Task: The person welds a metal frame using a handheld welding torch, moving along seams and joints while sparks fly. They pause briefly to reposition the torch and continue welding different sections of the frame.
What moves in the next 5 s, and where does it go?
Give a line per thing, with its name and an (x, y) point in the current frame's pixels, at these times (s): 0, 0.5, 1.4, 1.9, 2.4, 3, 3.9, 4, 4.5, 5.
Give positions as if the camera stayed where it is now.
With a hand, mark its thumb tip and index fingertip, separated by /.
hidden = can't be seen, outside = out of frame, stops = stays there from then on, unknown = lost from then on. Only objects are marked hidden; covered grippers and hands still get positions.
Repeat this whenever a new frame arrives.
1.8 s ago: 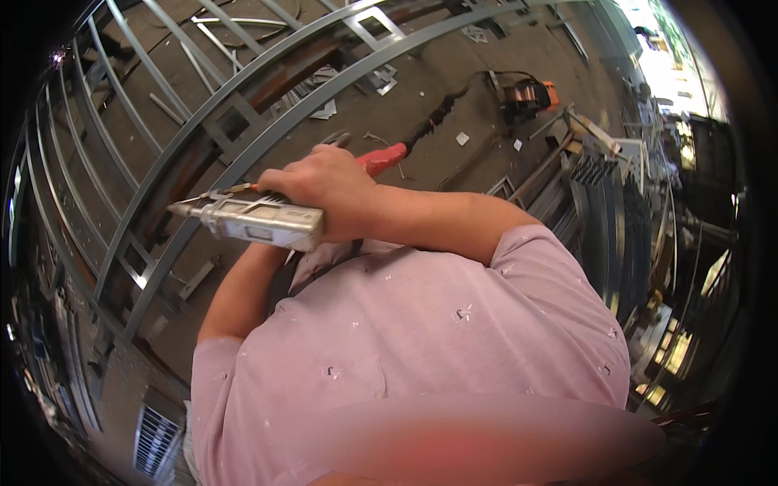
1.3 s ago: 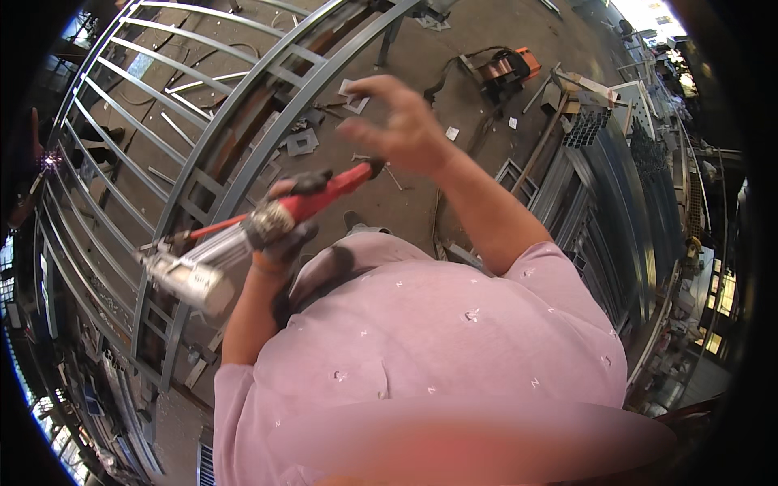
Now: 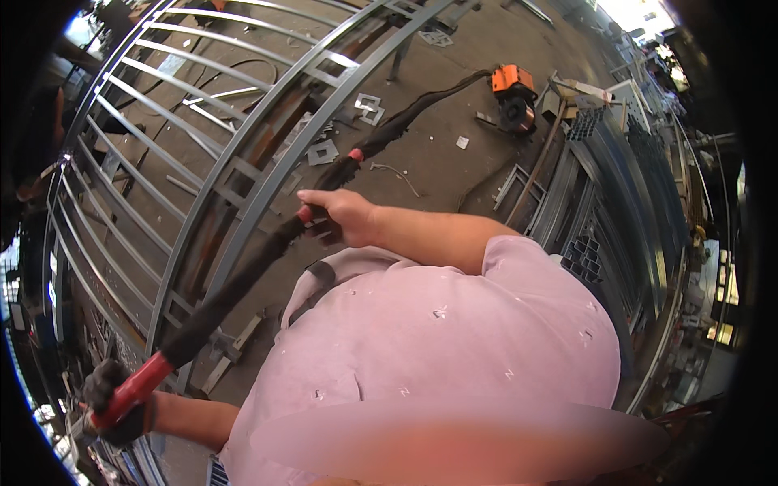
handheld welding torch with red and black hose: (97, 419) (110, 457) outside outside (260, 56) (217, 103) (204, 133) stops
left hand: (99, 425)/(100, 404) (109, 452)/(100, 432) (299, 136)/(274, 108) (246, 323)/(223, 330) (249, 330)/(237, 345) (207, 320)/(239, 353) (218, 323)/(246, 350) stops
right hand: (301, 197)/(305, 217) (255, 296)/(266, 300) outside outside (277, 52)/(272, 56) (234, 100)/(231, 105) (218, 131)/(218, 133) stops

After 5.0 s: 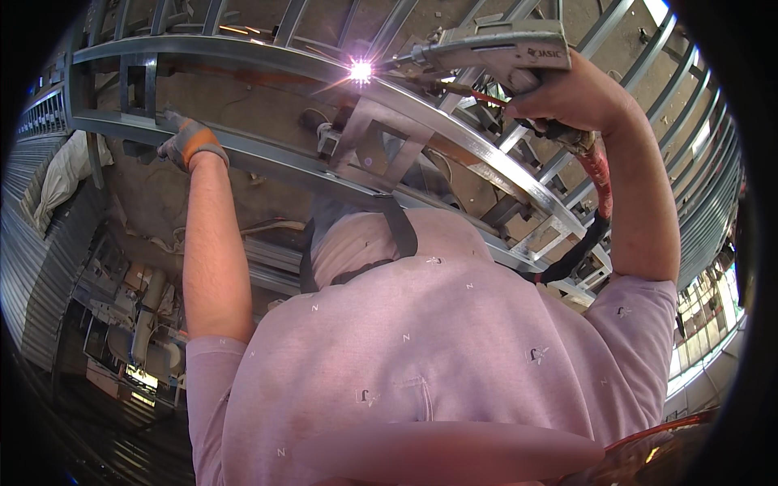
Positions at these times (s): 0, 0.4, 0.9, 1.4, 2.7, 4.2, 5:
handheld welding torch with red and black hose: (515, 51) (519, 56) (527, 61) (517, 48) (517, 58) (561, 52) outside
left hand: (174, 110)/(160, 159) (174, 112)/(160, 161) (175, 110)/(161, 161) (172, 111)/(160, 159) (175, 111)/(163, 160) (178, 108)/(169, 154) (191, 115)/(168, 158)
right hand: (510, 109)/(505, 76) (514, 115)/(508, 82) (524, 119)/(517, 87) (517, 107)/(514, 84) (512, 113)/(513, 86) (554, 107)/(544, 78) (433, 52)/(428, 24)

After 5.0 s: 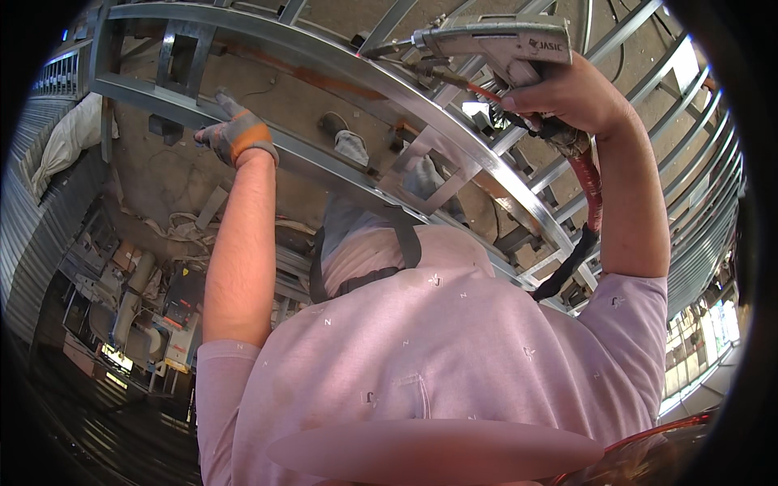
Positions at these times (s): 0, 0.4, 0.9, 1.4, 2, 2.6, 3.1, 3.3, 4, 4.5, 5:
handheld welding torch with red and black hose: (513, 44) (513, 45) (514, 47) (514, 47) (522, 53) (536, 60) outside outside outside outside outside
left hand: (229, 98)/(195, 138) (223, 89)/(199, 138) (223, 87)/(199, 136) (225, 86)/(197, 140) (226, 87)/(195, 141) (225, 85)/(199, 136) (243, 93)/(213, 136) (247, 93)/(214, 139) (251, 123)/(223, 112) (255, 110)/(207, 136) (271, 126)/(241, 103)
right hand: (508, 103)/(503, 73) (507, 103)/(503, 75) (506, 105)/(502, 76) (505, 107)/(503, 77) (515, 112)/(512, 83) (532, 113)/(530, 81) (463, 44)/(461, 13) (435, 37)/(436, 13) (442, 46)/(441, 17) (455, 54)/(451, 18) (480, 60)/(477, 40)

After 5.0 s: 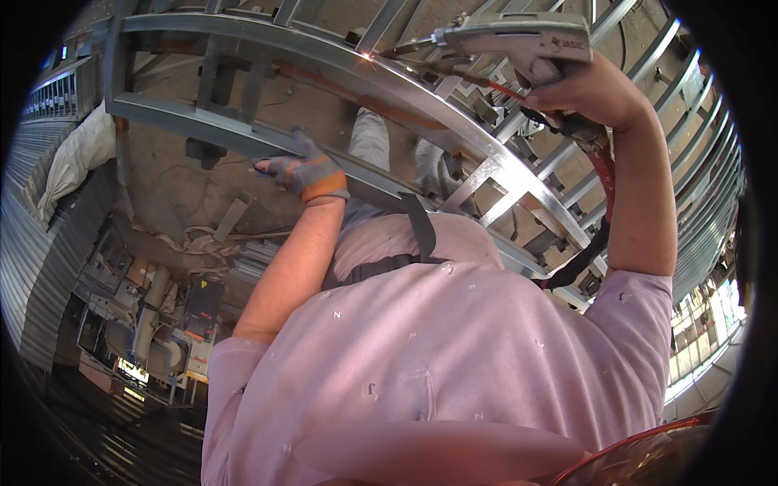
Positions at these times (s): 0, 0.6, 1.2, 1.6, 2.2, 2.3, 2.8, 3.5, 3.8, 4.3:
handheld welding torch with red and black hose: (535, 41) outside outside outside outside outside outside (508, 9) (515, 48) (517, 51)
left hand: (310, 150)/(277, 128) (163, 148)/(170, 139) (137, 103)/(157, 105) (133, 102)/(154, 106) (144, 106)/(155, 109) (142, 106)/(155, 107) (134, 107)/(151, 105) (132, 104)/(151, 111) (135, 102)/(151, 106) (128, 106)/(147, 106)
right hand: (535, 104)/(527, 79) (483, 42)/(480, 11) (439, 32)/(439, 12) (435, 37)/(432, 11) (433, 39)/(431, 10) (436, 40)/(435, 9) (447, 44)/(446, 15) (507, 72)/(502, 46) (516, 104)/(512, 77) (516, 110)/(512, 80)

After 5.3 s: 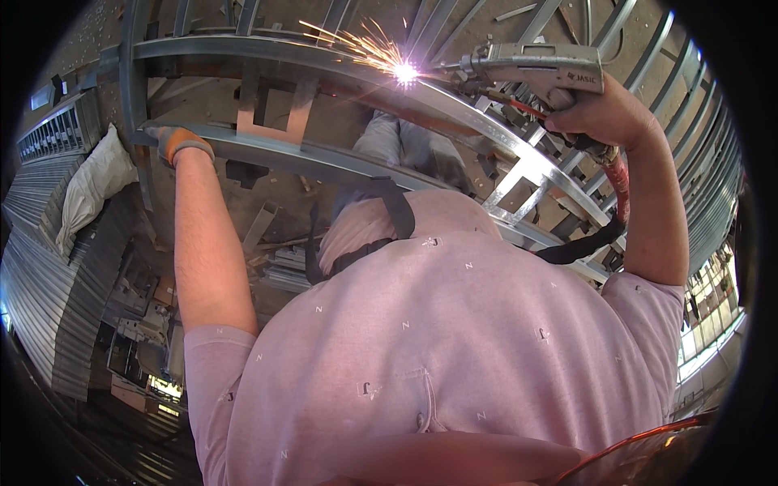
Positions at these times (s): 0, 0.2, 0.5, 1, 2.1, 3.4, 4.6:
handheld welding torch with red and black hose: (552, 72) (556, 75) (561, 72) (566, 79) (487, 14) (489, 17) (502, 24)
left hand: (190, 141)/(171, 134) (194, 126)/(178, 131) (156, 129)/(176, 124) (166, 128)/(180, 122) stops
right hand: (552, 127)/(543, 88) (556, 127)/(547, 89) (563, 129)/(553, 91) (566, 133)/(556, 97) (485, 73)/(479, 50) (486, 75)/(482, 46) (494, 78)/(491, 50)

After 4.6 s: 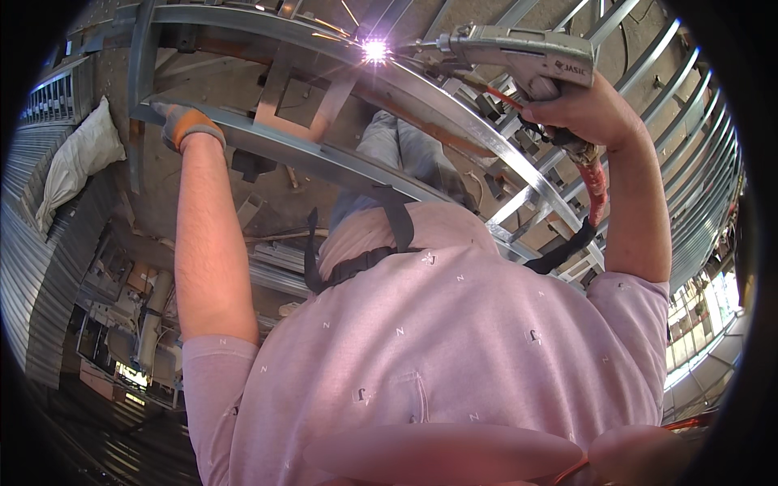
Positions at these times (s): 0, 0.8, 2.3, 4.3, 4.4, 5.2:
handheld welding torch with red and black hose: (541, 61) (532, 49) (536, 57) (535, 59) (530, 60) (599, 9)
right hand: (525, 111)/(524, 82) (519, 107)/(515, 78) (519, 107)/(516, 74) (520, 113)/(519, 89) (515, 111)/(513, 86) (563, 47)/(542, 9)

